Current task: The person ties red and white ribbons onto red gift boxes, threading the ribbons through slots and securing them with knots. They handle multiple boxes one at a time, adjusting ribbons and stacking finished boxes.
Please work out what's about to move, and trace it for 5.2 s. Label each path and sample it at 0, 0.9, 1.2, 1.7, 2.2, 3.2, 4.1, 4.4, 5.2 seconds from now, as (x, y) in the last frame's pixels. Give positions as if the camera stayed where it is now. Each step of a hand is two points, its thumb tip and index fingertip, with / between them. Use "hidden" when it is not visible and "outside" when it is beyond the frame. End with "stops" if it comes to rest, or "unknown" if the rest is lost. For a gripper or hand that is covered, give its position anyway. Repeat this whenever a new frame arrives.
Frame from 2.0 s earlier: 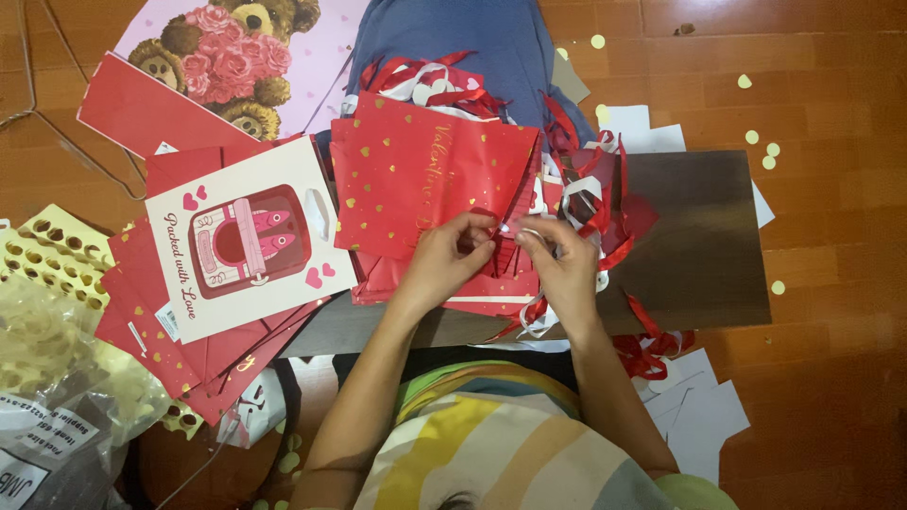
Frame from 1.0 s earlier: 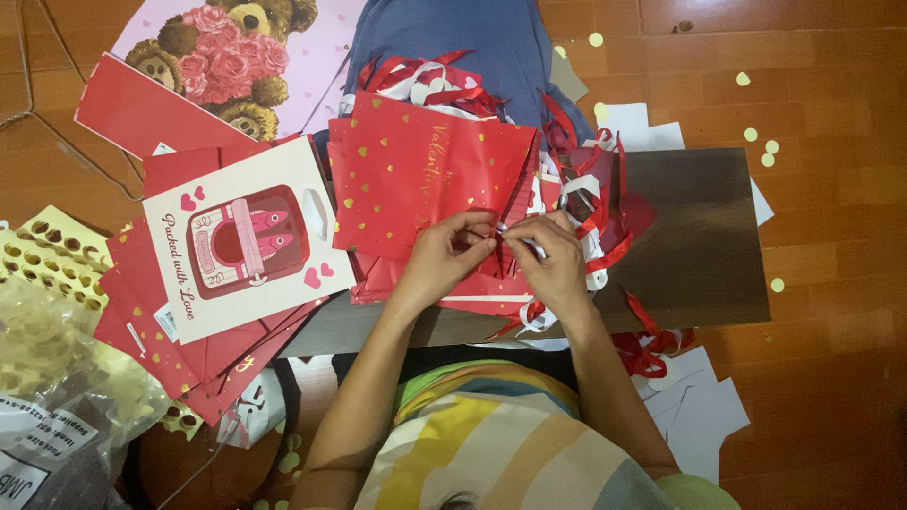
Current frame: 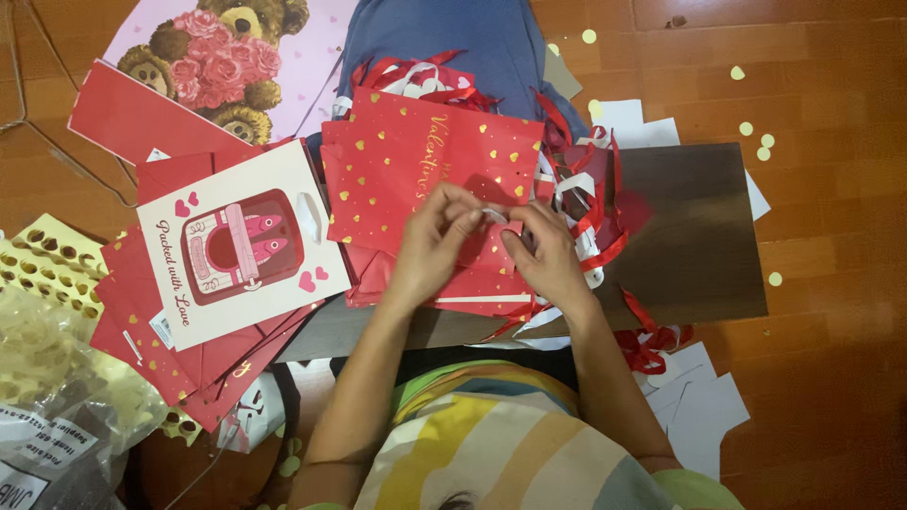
white ribbon handle: (495, 215) (473, 177) (480, 209) (470, 221) (475, 224) (480, 225) (478, 218) (483, 220) (501, 217)
left hand: (478, 210)/(477, 207) (439, 139)/(444, 132) (469, 156)/(477, 146) (485, 166)/(494, 157) (493, 175)/(493, 183) (498, 187)/(497, 191) (467, 169)/(489, 167) (476, 176)/(489, 169) (514, 238)/(497, 199)
right hand: (504, 235)/(506, 217) (505, 244)/(498, 225) (510, 247)/(496, 242) (512, 221)/(534, 170) (511, 225)/(526, 172) (521, 215)/(514, 184) (525, 190)/(521, 185) (547, 174)/(541, 172) (582, 186)/(577, 185)

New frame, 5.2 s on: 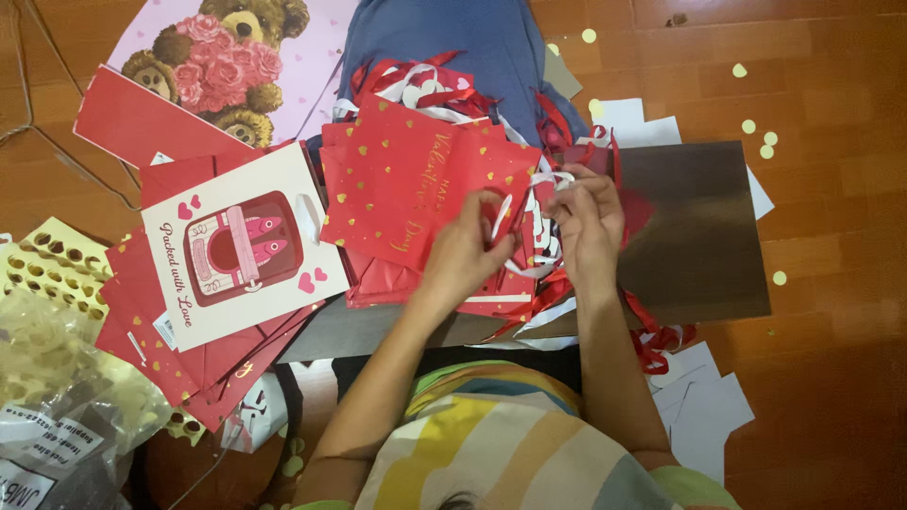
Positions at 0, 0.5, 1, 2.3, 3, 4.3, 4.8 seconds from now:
red Valentine's gift bag with gold hearts: (428, 187) (435, 183) (421, 160) (272, 342) stops
white ribbon handle: (502, 217) (487, 216) (463, 216) (288, 287) stops
white satin ribbon: (577, 181) (577, 181) hidden hidden (576, 183) (474, 234) (480, 239)
white plastic hang tag: hidden hidden hidden (517, 198) (519, 200) (502, 190) (500, 187)
left hand: (514, 238)/(496, 199) (494, 244)/(499, 197) (381, 263)/(361, 198) (496, 238)/(492, 200) (500, 220)/(488, 186) (474, 204)/(487, 206) (486, 218)/(483, 211)
right hand: (581, 185)/(576, 185) (501, 266)/(498, 253) (487, 338)/(452, 259) (569, 213)/(556, 186) (579, 196)/(582, 189) (506, 224)/(516, 197) (504, 228)/(515, 192)

